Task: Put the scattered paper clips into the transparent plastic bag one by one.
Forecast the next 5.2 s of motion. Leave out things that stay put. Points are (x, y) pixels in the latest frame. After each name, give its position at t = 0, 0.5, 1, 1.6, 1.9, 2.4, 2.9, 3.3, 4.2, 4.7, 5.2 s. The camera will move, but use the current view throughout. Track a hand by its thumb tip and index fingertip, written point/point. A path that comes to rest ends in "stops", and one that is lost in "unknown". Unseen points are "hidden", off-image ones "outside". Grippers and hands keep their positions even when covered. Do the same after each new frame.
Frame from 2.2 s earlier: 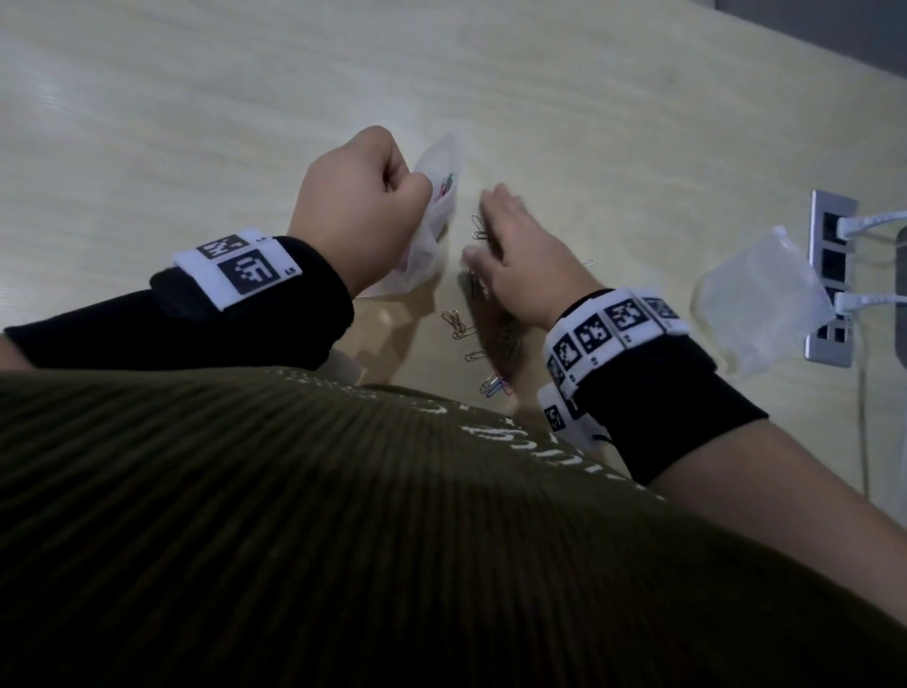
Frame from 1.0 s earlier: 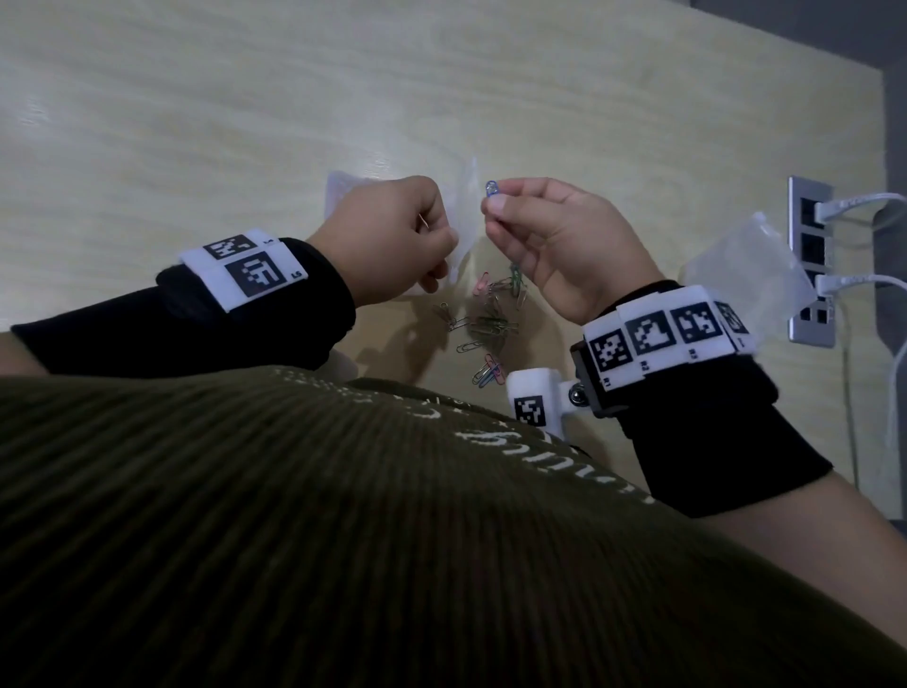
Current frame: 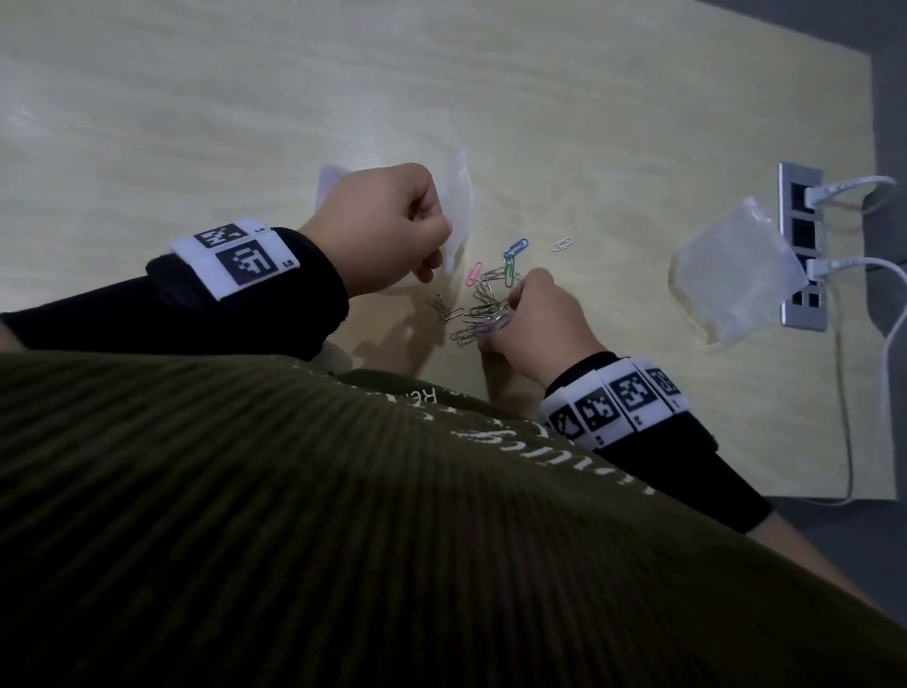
large bunch of mixed paper clips: (485, 315) (475, 276) (493, 276) (494, 271) (496, 242) (469, 212) hidden hidden hidden hidden hidden
small bunch of mixed paper clips: hidden hidden hidden hidden hidden (488, 283) (488, 283) (485, 279) (475, 259) (484, 191) hidden
right hand: (484, 329)/(514, 299) (443, 323)/(442, 314) (503, 247)/(531, 231) (499, 266)/(490, 264) (498, 242)/(497, 232) (470, 197)/(459, 199) (507, 300)/(543, 256) (470, 296)/(502, 264) (490, 256)/(484, 255) (483, 190)/(489, 179) (479, 186)/(464, 157)

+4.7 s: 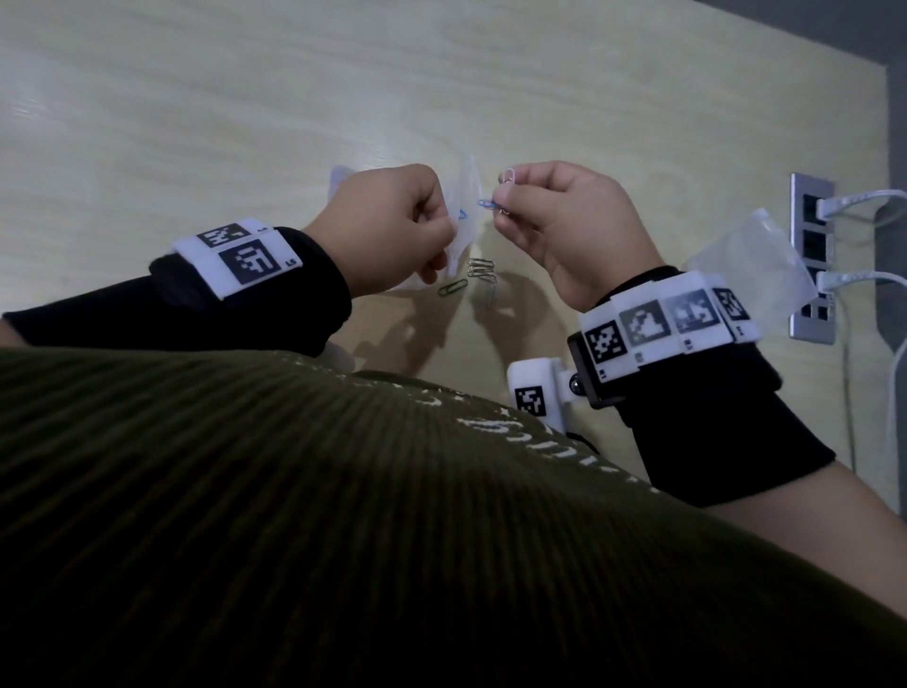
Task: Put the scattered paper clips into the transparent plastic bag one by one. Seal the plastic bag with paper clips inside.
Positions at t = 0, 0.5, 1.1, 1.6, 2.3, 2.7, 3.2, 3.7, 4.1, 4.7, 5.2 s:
translucent zip bag with paper clips: (434, 220) (433, 219) (431, 218) (431, 218) (434, 223) (428, 222) (400, 222) (399, 236) (469, 286) (573, 375) (615, 397)
small bunch of silver paper clips: (482, 270) (482, 270) (478, 265) (475, 269) (465, 207) (446, 200) hidden hidden hidden hidden hidden
dark green paper clip: (452, 287) (452, 287) (452, 287) (452, 287) (452, 287) (452, 287) hidden hidden hidden (683, 523) hidden
pink paper clip: (481, 260) (481, 260) (481, 260) (481, 260) (481, 260) (481, 260) (519, 315) (550, 359) (571, 388) (658, 407) hidden
left hand: (443, 220)/(437, 233) (443, 215)/(435, 228) (428, 210)/(425, 221) (428, 213)/(427, 222) (443, 224)/(436, 239) (420, 203)/(415, 217) (383, 182)/(380, 196) (412, 249)/(409, 264) (512, 343)/(499, 351) (616, 408)/(616, 418) (648, 407)/(644, 418)
right hand: (495, 196)/(502, 185) (491, 192)/(477, 162) (493, 271)/(485, 257) (493, 254)/(488, 251) (462, 218)/(474, 235) (496, 189)/(474, 180) (452, 294)/(442, 287) (497, 343)/(488, 338) (592, 403)/(576, 387) (640, 401)/(643, 411) (693, 424)/(696, 377)

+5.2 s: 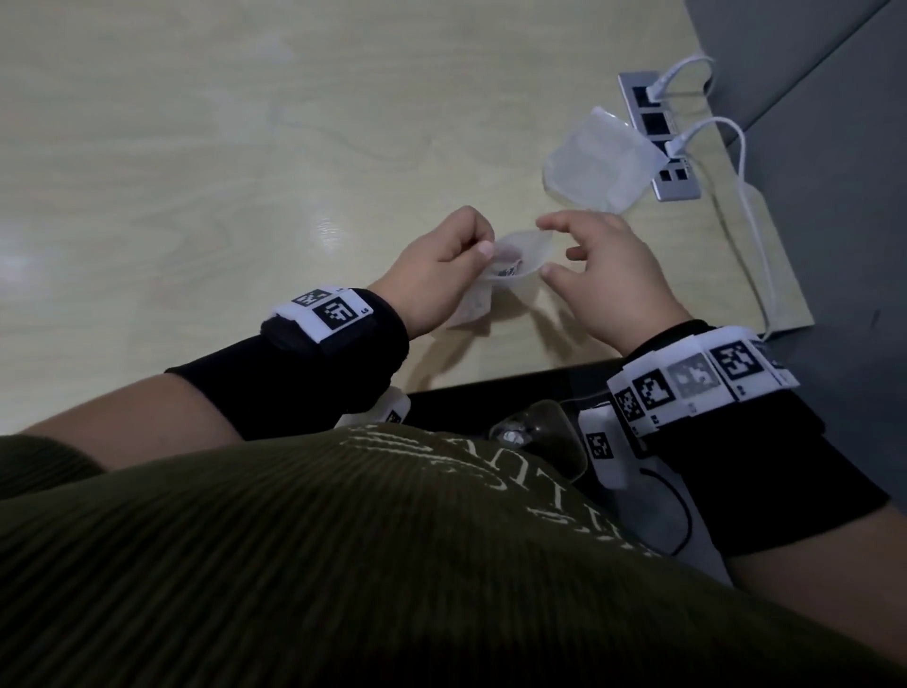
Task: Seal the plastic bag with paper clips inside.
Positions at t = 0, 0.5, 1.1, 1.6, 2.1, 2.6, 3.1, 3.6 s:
translucent zip bag with paper clips: (496, 272) (524, 246) (515, 283) (511, 267) (452, 216) stops
empty translucent plastic bag: (602, 165) (602, 165) (602, 165) (602, 165) (602, 165) (597, 163) (619, 313) (608, 429)
left hand: (491, 245)/(488, 253) (493, 227)/(490, 200) (526, 231)/(512, 245) (484, 217)/(476, 230) (419, 152)/(395, 128) (447, 327)/(465, 257) (470, 326)/(470, 253) (530, 396)/(560, 339)
right hand: (548, 259)/(538, 221) (606, 219)/(602, 214) (528, 224)/(528, 226) (604, 241)/(604, 240) (605, 191)/(597, 178) (602, 254)/(596, 227) (622, 394)/(617, 384) (601, 484)/(601, 474)

